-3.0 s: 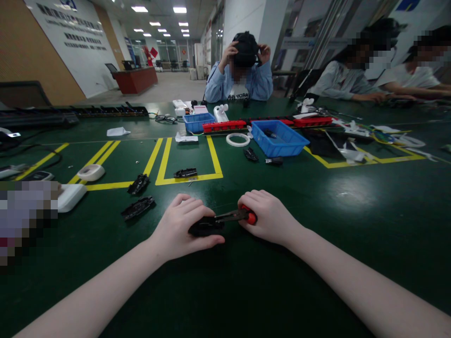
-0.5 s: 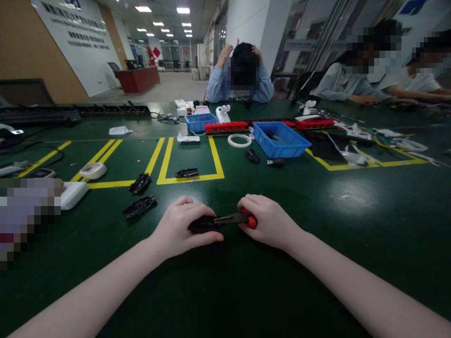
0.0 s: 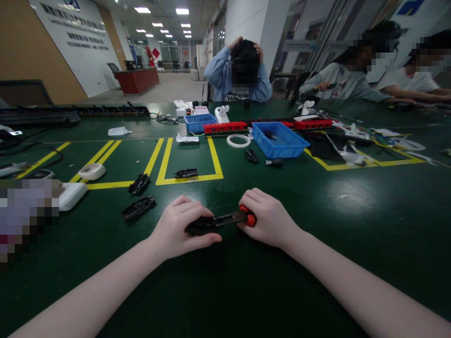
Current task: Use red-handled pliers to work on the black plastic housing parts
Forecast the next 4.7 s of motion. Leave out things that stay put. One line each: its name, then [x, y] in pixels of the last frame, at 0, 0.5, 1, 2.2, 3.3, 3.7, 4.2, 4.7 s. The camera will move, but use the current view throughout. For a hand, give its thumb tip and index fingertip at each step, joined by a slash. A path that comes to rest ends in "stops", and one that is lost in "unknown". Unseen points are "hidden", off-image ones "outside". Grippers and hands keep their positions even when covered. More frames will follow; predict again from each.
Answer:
left hand: [220, 235]/[213, 221] [219, 232]/[212, 220] [219, 233]/[212, 224] [220, 239]/[217, 223] [222, 239]/[220, 228] [220, 241]/[219, 233] [221, 245]/[219, 225] [221, 242]/[218, 224]
right hand: [240, 219]/[244, 215] [239, 220]/[241, 215] [238, 222]/[242, 219] [239, 225]/[244, 222] stops

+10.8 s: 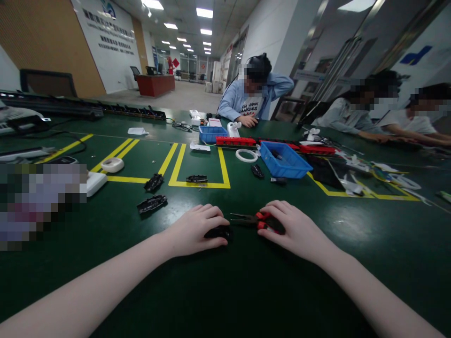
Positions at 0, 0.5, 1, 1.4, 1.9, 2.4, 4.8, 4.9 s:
red-handled needle-nose pliers: [259, 221] [257, 218] [264, 215] [262, 221] [273, 237] hidden [274, 250] [274, 247]
black plastic housing: [219, 232] [219, 232] [218, 231] [217, 231] [219, 242] [219, 249] [221, 257] [221, 256]
left hand: [225, 243]/[230, 226] [217, 226]/[228, 223] [222, 229]/[228, 224] [223, 242]/[227, 224] [233, 254]/[225, 238] [233, 265]/[227, 244] [232, 281]/[230, 252] [234, 279]/[231, 250]
right hand: [260, 230]/[260, 215] [270, 235]/[268, 209] [276, 230]/[300, 179] [278, 226]/[280, 206] [290, 235]/[278, 218] unknown

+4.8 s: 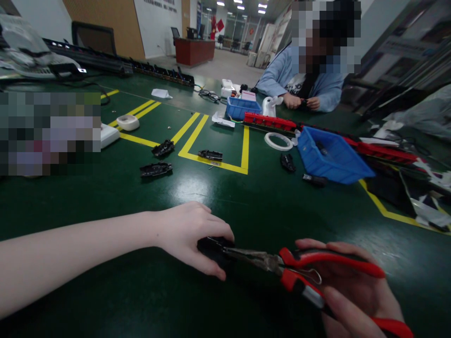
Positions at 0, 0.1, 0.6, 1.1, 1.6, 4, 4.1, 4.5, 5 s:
red-handled needle-nose pliers: [288, 267] [290, 263] [282, 251] [281, 249] [282, 247] [278, 268] [277, 265] [277, 261] [280, 268]
black plastic housing: [215, 249] [216, 248] [217, 241] [218, 239] [218, 234] [221, 242] [220, 243] [221, 246] [221, 246]
left hand: [221, 281]/[228, 246] [223, 280]/[229, 245] [228, 270]/[226, 244] [231, 266]/[227, 239] [222, 243]/[227, 227] [225, 275]/[238, 222] [224, 281]/[236, 224] [223, 290]/[230, 229] [222, 290]/[230, 232]
right hand: [317, 271]/[328, 248] [322, 265]/[323, 242] [311, 245]/[299, 233] [307, 243]/[299, 230] [308, 245]/[303, 232] [306, 277]/[315, 245] [306, 270]/[308, 238] [305, 261]/[302, 234] [308, 274]/[314, 243]

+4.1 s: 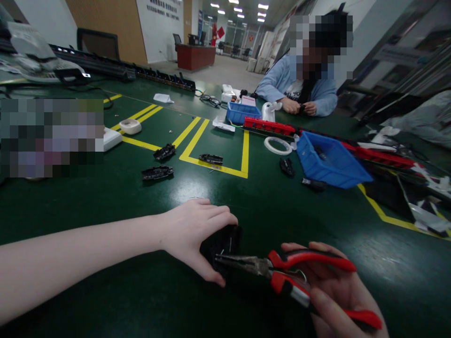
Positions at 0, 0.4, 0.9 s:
left hand: [225, 286]/[236, 228] [224, 294]/[231, 233] [223, 294]/[230, 236]
right hand: [306, 274]/[307, 243] [304, 265]/[301, 239] [307, 279]/[314, 247]

